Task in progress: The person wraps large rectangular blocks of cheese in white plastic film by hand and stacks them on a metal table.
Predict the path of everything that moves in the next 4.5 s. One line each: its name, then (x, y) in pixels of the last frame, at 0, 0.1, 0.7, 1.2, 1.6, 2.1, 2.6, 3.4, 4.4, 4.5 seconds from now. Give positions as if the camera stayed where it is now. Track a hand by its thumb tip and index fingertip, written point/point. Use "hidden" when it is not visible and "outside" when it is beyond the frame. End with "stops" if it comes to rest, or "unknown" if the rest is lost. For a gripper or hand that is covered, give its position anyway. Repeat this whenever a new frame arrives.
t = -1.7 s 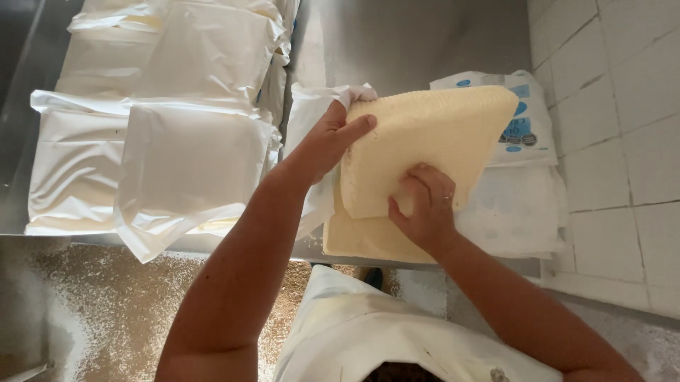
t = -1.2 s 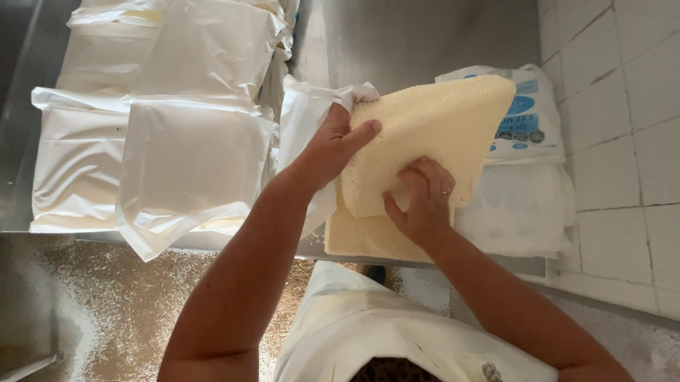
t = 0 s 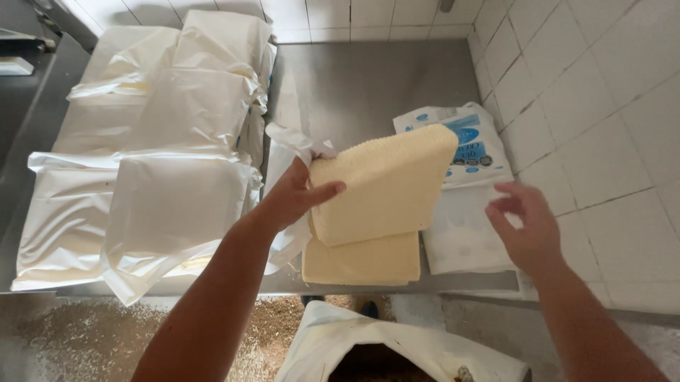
pale yellow cheese block: (380, 187) (384, 190) (398, 237) (405, 232) (400, 234) hidden hidden hidden hidden hidden
white plastic cheese bag: (287, 170) (290, 162) (326, 155) (413, 167) (402, 192) (393, 201) (393, 190) (262, 208) (77, 198) (80, 198)
left hand: (345, 188)/(332, 160) (351, 208)/(334, 168) (345, 261)/(327, 209) (347, 240)/(327, 205) (343, 240)/(327, 212) (332, 253)/(320, 234) (360, 219)/(317, 177) (221, 239)/(227, 224) (34, 194)/(49, 199) (33, 197)/(49, 202)
right hand: (485, 219)/(493, 193) (465, 175)/(477, 138) (386, 117)/(385, 116) (475, 178)/(487, 162) (473, 249)/(484, 221) (444, 244)/(443, 223) (428, 219)/(453, 174) (329, 234)/(360, 194) unknown

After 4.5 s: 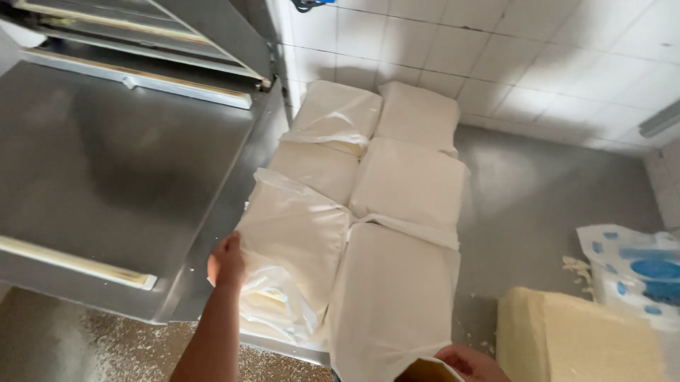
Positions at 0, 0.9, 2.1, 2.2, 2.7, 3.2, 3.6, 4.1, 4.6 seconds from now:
white plastic cheese bag: (289, 249) (333, 260) stops
pale yellow cheese block: (582, 340) (582, 340) (582, 340) (582, 340) (582, 340) (582, 340) (582, 340) (582, 340) (524, 356)
white plastic cheese bag: hidden (665, 372) outside outside outside outside outside outside (572, 278)
left hand: (235, 233)/(237, 237) (488, 375)/(474, 353) outside (653, 378)/outside outside (658, 375)/(645, 364) outside (573, 360)/(594, 359) (541, 342)/(528, 338)

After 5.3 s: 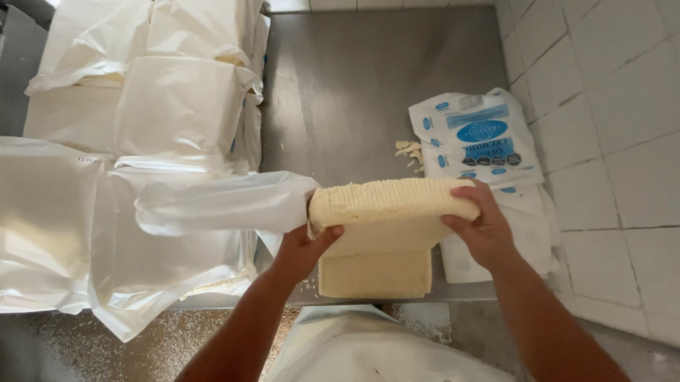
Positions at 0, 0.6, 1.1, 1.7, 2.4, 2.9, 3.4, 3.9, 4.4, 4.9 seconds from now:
pale yellow cheese block: (391, 214) (386, 221) (387, 229) (387, 240) (404, 250) (415, 250) (409, 259) (419, 266) (414, 259) (411, 255)
white plastic cheese bag: (228, 204) (256, 164) (254, 169) (256, 176) (263, 194) (266, 191) (262, 198) stops
left hand: (333, 221)/(330, 221) (343, 177)/(335, 176) (345, 186)/(336, 191) (356, 189)/(344, 199) (351, 235)/(332, 213) (351, 221)/(338, 214) (353, 221)/(340, 216) stops
right hand: (450, 218)/(465, 190) (394, 196)/(395, 161) (371, 202)/(389, 168) (381, 196)/(391, 171) (481, 253)/(466, 243) (405, 234)/(413, 203) (372, 241)/(400, 203) (400, 255)/(408, 217) (417, 253)/(408, 249) (402, 239)/(386, 230)

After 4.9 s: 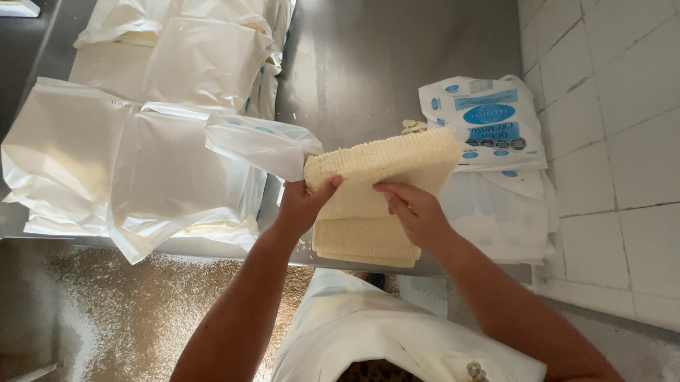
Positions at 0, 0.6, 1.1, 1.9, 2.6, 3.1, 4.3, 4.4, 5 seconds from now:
pale yellow cheese block: (379, 173) (384, 184) (382, 242) (392, 231) (390, 231) (394, 230) hidden hidden hidden
white plastic cheese bag: (265, 143) (261, 154) (244, 214) (283, 193) (322, 162) (403, 166) (390, 189) (388, 184) (373, 164)
left hand: (342, 176)/(334, 169) (344, 208)/(329, 180) (331, 297)/(298, 227) (340, 275)/(329, 219) (335, 272)/(314, 221) (328, 241)/(316, 202) (341, 216)/(333, 188) (348, 217)/(327, 178) (329, 200)/(305, 176)
right hand: (389, 195)/(376, 187) (440, 231)/(450, 195) (452, 283)/(467, 269) (450, 274)/(454, 226) (403, 142)/(408, 140) (461, 254)/(470, 219) (430, 226)/(443, 207) (415, 218)/(430, 187) (398, 178)/(423, 156)

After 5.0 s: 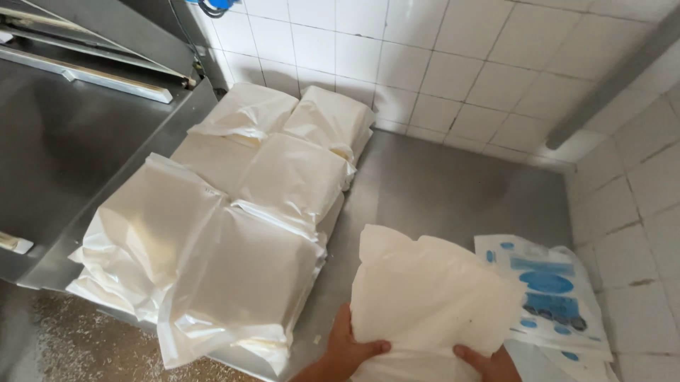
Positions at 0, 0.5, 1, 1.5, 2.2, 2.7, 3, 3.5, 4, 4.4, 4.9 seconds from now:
white plastic cheese bag: (430, 308) (321, 189) (325, 124) stops
pale yellow cheese block: (411, 336) (411, 336) (411, 336) (411, 336) (411, 336) (411, 336) (411, 336) (411, 336) (411, 336) (411, 336) (420, 355)
white plastic cheese bag: (552, 364) (552, 364) (552, 364) outside outside outside outside outside outside (401, 320) (331, 264)
left hand: (387, 343)/(360, 304) (291, 182)/(280, 183) (273, 183)/(269, 166) (298, 300)/(293, 274) outside outside outside outside (391, 340)/(390, 324) (348, 341)/(369, 321) (383, 300)/(377, 290)
right hand: (464, 339)/(484, 314) (357, 193)/(364, 192) (395, 237)/(403, 218) outside outside outside outside outside/(498, 380) outside (536, 379)/(521, 364) outside

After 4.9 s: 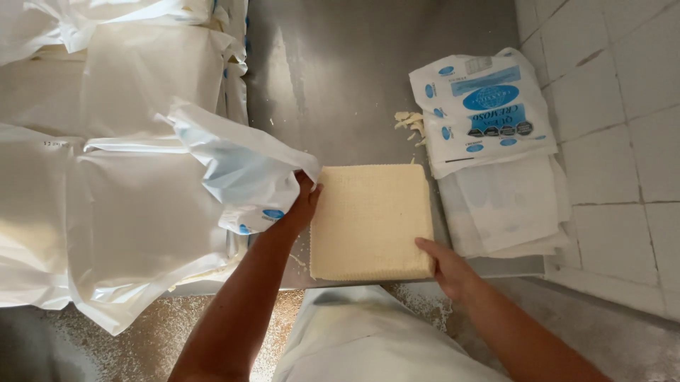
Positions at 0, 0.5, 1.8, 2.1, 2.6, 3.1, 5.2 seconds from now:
pale yellow cheese block: (371, 222) (383, 201) (386, 280) (392, 274) (409, 268) (396, 276) hidden
white plastic cheese bag: (246, 170) (253, 170) (281, 257) (288, 243) (305, 210) (390, 206) outside
left hand: (319, 185)/(311, 176) (325, 199)/(317, 190) (341, 333)/(326, 295) (339, 328)/(341, 312) (330, 287)/(341, 269) (334, 282)/(318, 250) (84, 212)/(93, 183)
right hand: (417, 243)/(414, 245) (431, 217)/(442, 192) (450, 328)/(458, 316) (445, 324)/(456, 302) (352, 193)/(326, 192) (477, 248)/(483, 241) unknown

